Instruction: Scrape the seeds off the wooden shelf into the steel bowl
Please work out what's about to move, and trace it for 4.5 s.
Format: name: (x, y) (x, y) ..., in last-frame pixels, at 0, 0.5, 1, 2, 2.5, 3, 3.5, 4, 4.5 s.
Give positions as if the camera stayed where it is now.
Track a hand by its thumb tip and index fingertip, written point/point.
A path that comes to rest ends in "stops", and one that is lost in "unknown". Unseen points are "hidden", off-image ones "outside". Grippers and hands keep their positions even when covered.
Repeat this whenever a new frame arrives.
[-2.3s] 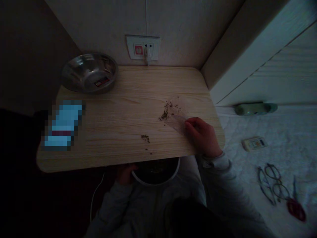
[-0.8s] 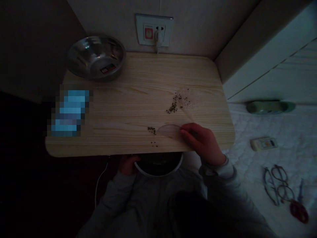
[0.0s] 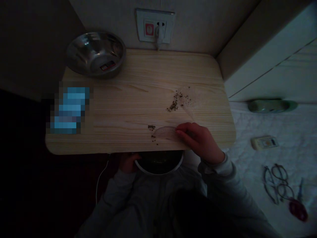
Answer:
clear plastic semicircular scraper: (167, 134) (168, 136) (167, 137) (168, 137) (169, 137) (170, 138) (167, 138) (166, 137) (163, 140)
right hand: (178, 133)/(176, 133) (180, 136)/(177, 136) (179, 137)/(177, 136) (179, 137)/(177, 137) (181, 139)/(180, 138) (182, 138)/(180, 137) (179, 139)/(177, 138) (177, 138)/(176, 138) (175, 140)/(173, 140)

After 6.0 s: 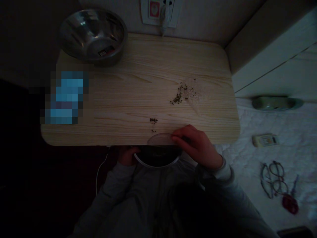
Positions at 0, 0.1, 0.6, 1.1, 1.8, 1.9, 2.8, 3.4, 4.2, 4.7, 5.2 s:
clear plastic semicircular scraper: (161, 139) (167, 135) (168, 130) (167, 131) (164, 130) (163, 130) (168, 136) (170, 131) (167, 138) (173, 131) (173, 128)
right hand: (174, 140)/(172, 138) (180, 137)/(177, 136) (180, 132)/(179, 132) (179, 133)/(177, 132) (174, 131)/(173, 130) (174, 131)/(172, 130) (180, 142)/(181, 145) (182, 137)/(183, 137) (180, 143)/(181, 145) (185, 136)/(185, 137) (183, 133)/(184, 134)

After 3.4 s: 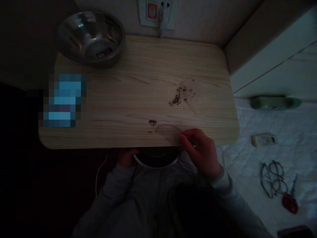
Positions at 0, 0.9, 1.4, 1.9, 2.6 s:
clear plastic semicircular scraper: (169, 132) (166, 139) (172, 132) (172, 129) (155, 134)
steel bowl of green seeds: (156, 154) (156, 153) (156, 153) (156, 154) (148, 155)
right hand: (182, 138)/(182, 139) (180, 145)/(180, 146) (184, 137)/(184, 138) (183, 134)/(183, 135) (166, 135)/(166, 137)

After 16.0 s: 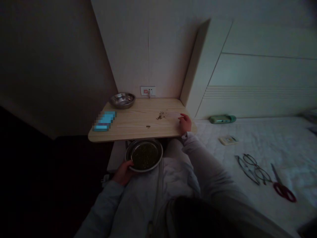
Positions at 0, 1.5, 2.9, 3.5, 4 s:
clear plastic semicircular scraper: (174, 116) (154, 120) (155, 125) stops
steel bowl of green seeds: (144, 155) (147, 147) (148, 155) (149, 158) (150, 157)
left hand: (136, 165)/(139, 157) (141, 156)/(139, 146) (141, 155)/(138, 151) (140, 159)/(136, 155) (140, 159)/(135, 155)
right hand: (179, 115)/(179, 115) (157, 120)/(158, 117) (161, 125)/(159, 122) (164, 127)/(162, 123) (164, 128)/(161, 123)

